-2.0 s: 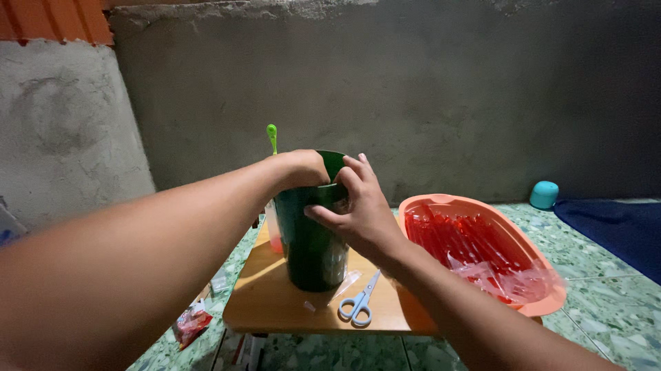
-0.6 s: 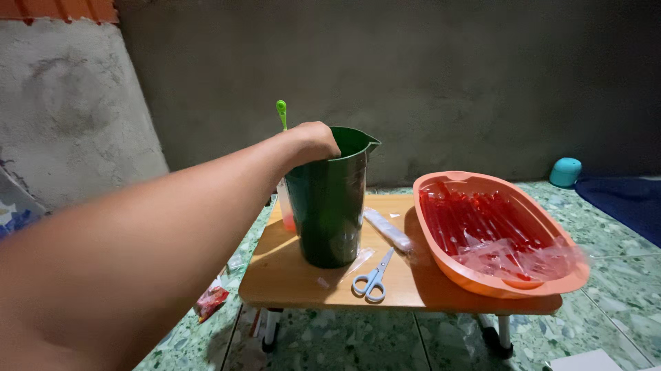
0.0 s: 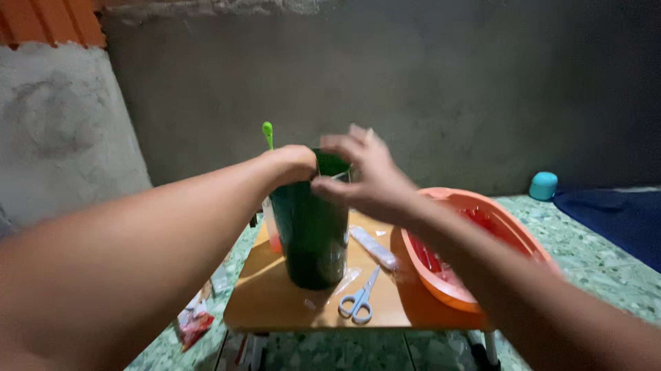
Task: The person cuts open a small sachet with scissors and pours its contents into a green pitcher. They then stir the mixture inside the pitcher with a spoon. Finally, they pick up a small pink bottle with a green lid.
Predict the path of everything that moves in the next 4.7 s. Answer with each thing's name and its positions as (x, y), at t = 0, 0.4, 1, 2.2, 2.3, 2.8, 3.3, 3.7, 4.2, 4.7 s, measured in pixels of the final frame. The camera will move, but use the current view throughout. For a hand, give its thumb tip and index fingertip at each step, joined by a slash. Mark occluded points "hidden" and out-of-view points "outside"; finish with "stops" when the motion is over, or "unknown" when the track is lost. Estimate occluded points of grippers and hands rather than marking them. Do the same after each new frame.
green plastic pitcher: (313, 225) (308, 219) (310, 221) (312, 217) (312, 216) (310, 218) (310, 205) (308, 198) (302, 198) (302, 204)
metal spoon: hidden hidden hidden (295, 154) (293, 153) (196, 126) (152, 264) (157, 292) (149, 291) (143, 323)
left hand: (317, 187)/(306, 183) (318, 181)/(308, 179) (321, 176)/(312, 177) (293, 123)/(284, 133) (290, 123)/(283, 136) (134, 122)/(141, 137) (145, 278)/(152, 277) (156, 310)/(163, 307) (143, 312)/(144, 312) (149, 331)/(140, 334)
right hand: (311, 182)/(320, 139) (309, 193)/(327, 177) (311, 195)/(328, 175) (313, 192)/(332, 175) (313, 191)/(331, 174) (311, 193)/(331, 176) (319, 187)/(341, 164) (325, 185)/(344, 158) (320, 189)/(339, 166) (318, 191)/(336, 170)

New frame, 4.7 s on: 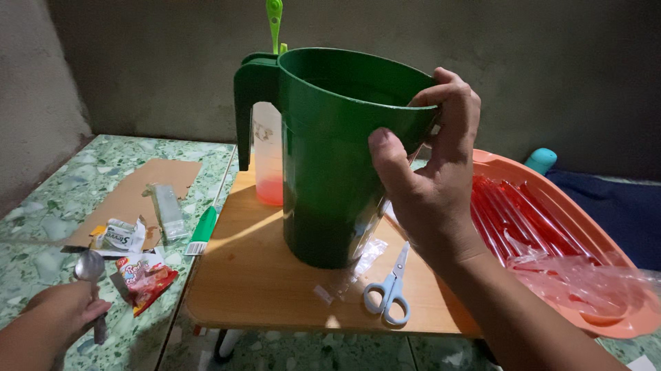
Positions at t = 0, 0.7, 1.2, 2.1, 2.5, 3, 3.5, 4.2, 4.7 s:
green plastic pitcher: (338, 160) (335, 164) (326, 175) (327, 176) (318, 164) (273, 172) (216, 192) (270, 180) (415, 189)
metal spoon: (95, 292) (150, 277) (160, 284) (141, 302) (143, 308) stops
squeeze bottle with green lid: (268, 146) (268, 146) (268, 146) (268, 146) (268, 146) (268, 146) (268, 146) (442, 121) outside
left hand: (103, 299)/(91, 302) (155, 287)/(156, 288) (161, 299)/(162, 309) (126, 285)/(131, 304) (101, 197)/(115, 213) (200, 140)/(203, 145) (131, 140)/(126, 148) (168, 105)/(179, 97) (253, 222)/(240, 220)
right hand: (382, 141)/(414, 109) (378, 150)/(407, 113) (365, 157)/(394, 120) (367, 159)/(396, 123) (352, 147)/(386, 108) (290, 153)/(329, 126) (305, 95)/(316, 84) (393, 89)/(411, 81) (625, 64)/(642, 54)

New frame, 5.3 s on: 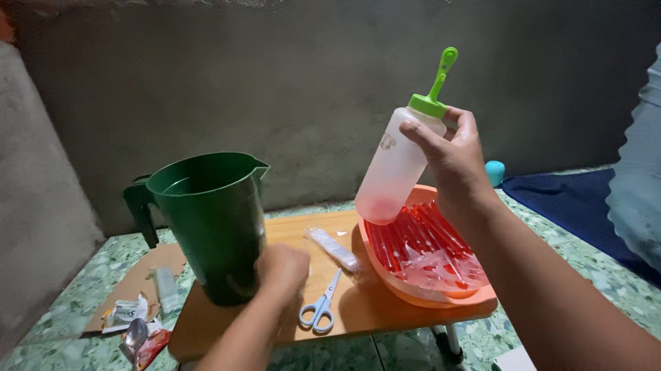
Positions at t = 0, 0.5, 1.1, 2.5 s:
squeeze bottle with green lid: (399, 162) (372, 172) (305, 198) (315, 192)
left hand: (299, 256)/(296, 263) (328, 233)/(315, 232) (325, 216)/(269, 177) (311, 189)/(308, 179)
right hand: (405, 125)/(433, 108) (373, 136)/(401, 116) (302, 172)/(336, 141) (319, 161)/(350, 158)

